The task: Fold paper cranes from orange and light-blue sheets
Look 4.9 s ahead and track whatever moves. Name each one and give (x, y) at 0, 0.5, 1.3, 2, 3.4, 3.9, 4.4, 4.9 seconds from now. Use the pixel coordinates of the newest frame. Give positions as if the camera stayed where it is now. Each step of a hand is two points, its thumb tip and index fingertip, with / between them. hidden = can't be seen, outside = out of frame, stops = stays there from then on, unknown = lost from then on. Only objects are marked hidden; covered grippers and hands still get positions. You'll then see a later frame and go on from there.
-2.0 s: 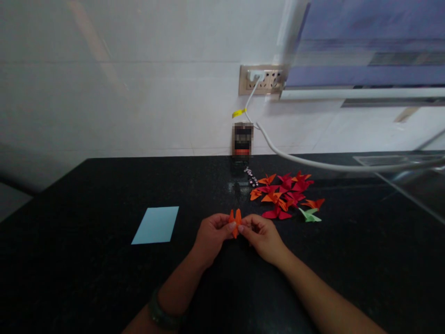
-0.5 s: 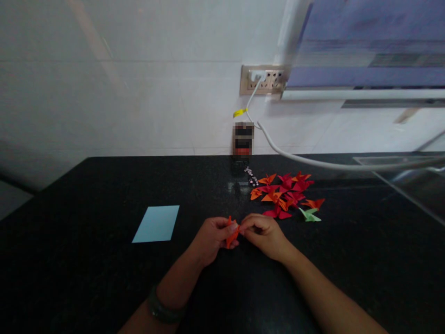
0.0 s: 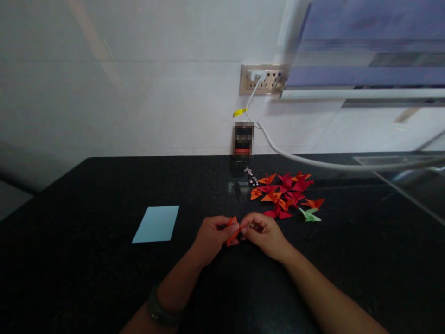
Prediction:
orange paper crane: (232, 232) (232, 229) (241, 222) (240, 224) (293, 222) stops
light-blue paper sheet: (156, 224) (156, 224) (156, 224) (156, 224) (156, 224) (162, 226) (228, 207) (230, 224)
left hand: (240, 225)/(240, 232) (240, 224)/(237, 231) (239, 224)/(231, 216) (235, 222)/(228, 215) (153, 234)/(152, 234) (165, 226)/(154, 221) (216, 203)/(214, 200) (224, 204)/(230, 204)
right hand: (242, 230)/(242, 228) (239, 229)/(241, 229) (247, 212)/(249, 221) (247, 214)/(251, 223) (309, 220)/(311, 223) (257, 235)/(257, 229) (241, 203)/(240, 205) (253, 234)/(241, 231)

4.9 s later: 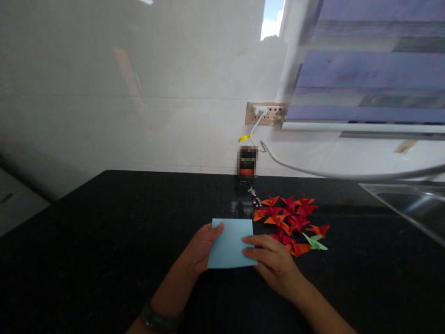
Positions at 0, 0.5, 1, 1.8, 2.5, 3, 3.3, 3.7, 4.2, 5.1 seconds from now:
light-blue paper sheet: (232, 244) (242, 238) (245, 242) (246, 260) (248, 247) (251, 252) (250, 265) (252, 257) (238, 260) (242, 259)
left hand: (227, 224)/(233, 224) (240, 244)/(240, 230) (243, 240)/(245, 238) (244, 255)/(241, 268) (245, 245)/(240, 264) (245, 248)/(238, 229) (246, 257)/(247, 263) (239, 243)/(237, 230) (231, 236)/(230, 243) (246, 247)/(248, 253)
right hand: (256, 258)/(243, 253) (256, 239)/(259, 249) (257, 235)/(260, 246) (254, 246)/(255, 254) (247, 247)/(249, 255) (255, 244)/(255, 254) (252, 259)/(250, 266) (258, 248)/(257, 257) (258, 252)/(250, 242) (248, 254)/(255, 266)

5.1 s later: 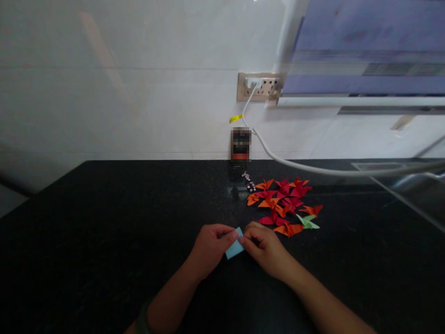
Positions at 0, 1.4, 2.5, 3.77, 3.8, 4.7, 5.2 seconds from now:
light-blue paper sheet: (234, 244) (235, 238) (242, 240) (238, 244) (237, 243) (235, 253) (236, 248)
right hand: (241, 238)/(249, 250) (241, 235)/(243, 241) (245, 226)/(246, 237) (246, 233)/(245, 233) (247, 234)/(244, 228) (255, 241)/(240, 242) (243, 238)/(245, 240)

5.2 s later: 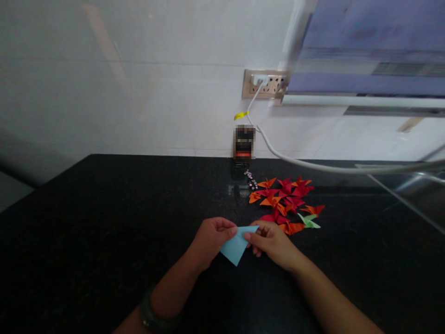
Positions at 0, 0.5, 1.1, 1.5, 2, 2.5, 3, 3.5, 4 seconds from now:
light-blue paper sheet: (237, 244) (239, 245) (241, 252) (243, 230) (242, 230) (240, 242) (237, 247) (236, 242) (239, 241)
left hand: (239, 230)/(237, 230) (240, 233)/(237, 240) (244, 234)/(240, 247) (238, 225)/(237, 223) (238, 225)/(239, 229) (237, 230)/(240, 227) (239, 229)/(238, 232) (240, 229)/(238, 225) (238, 226)/(242, 231)
right hand: (244, 235)/(246, 237) (245, 235)/(249, 239) (249, 224)/(253, 236) (251, 227)/(249, 225) (255, 225)/(258, 204) (253, 235)/(243, 233) (254, 245)/(240, 243) (242, 234)/(242, 236) (247, 229)/(237, 230)

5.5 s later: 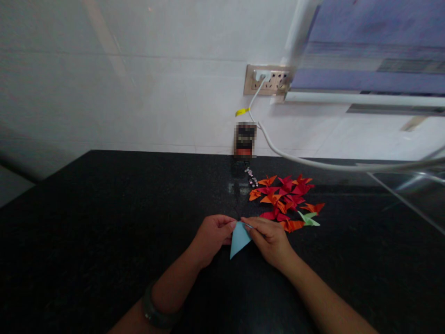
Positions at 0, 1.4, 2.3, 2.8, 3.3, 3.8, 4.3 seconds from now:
light-blue paper sheet: (239, 238) (237, 236) (236, 230) (237, 231) (237, 225) (238, 226) (241, 226)
left hand: (240, 223)/(241, 227) (240, 223)/(238, 227) (234, 218)/(234, 222) (235, 218)/(234, 224) (231, 214)/(231, 220) stops
right hand: (249, 228)/(238, 220) (244, 230)/(240, 225) (248, 224)/(250, 232) (247, 219)/(249, 232) (239, 235)/(244, 235) (241, 231)/(244, 236) (242, 227)/(245, 232)

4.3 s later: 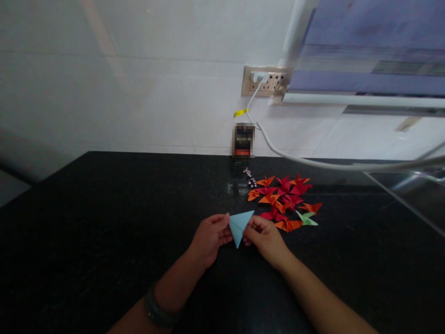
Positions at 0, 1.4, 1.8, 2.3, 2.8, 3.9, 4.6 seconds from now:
light-blue paper sheet: (239, 226) (245, 236) (246, 237) (239, 224) (238, 218) (236, 223) (239, 231)
left hand: (231, 215)/(232, 220) (243, 229)/(243, 238) (243, 229)/(243, 237) (234, 218)/(235, 225) (237, 220)/(236, 221) (237, 220)/(236, 219) (236, 220)/(239, 224)
right hand: (240, 227)/(243, 232) (244, 224)/(245, 229) (247, 219)/(247, 234) (255, 211)/(256, 221) (245, 226)/(246, 225) (244, 224)/(249, 221) (246, 232)/(235, 222)

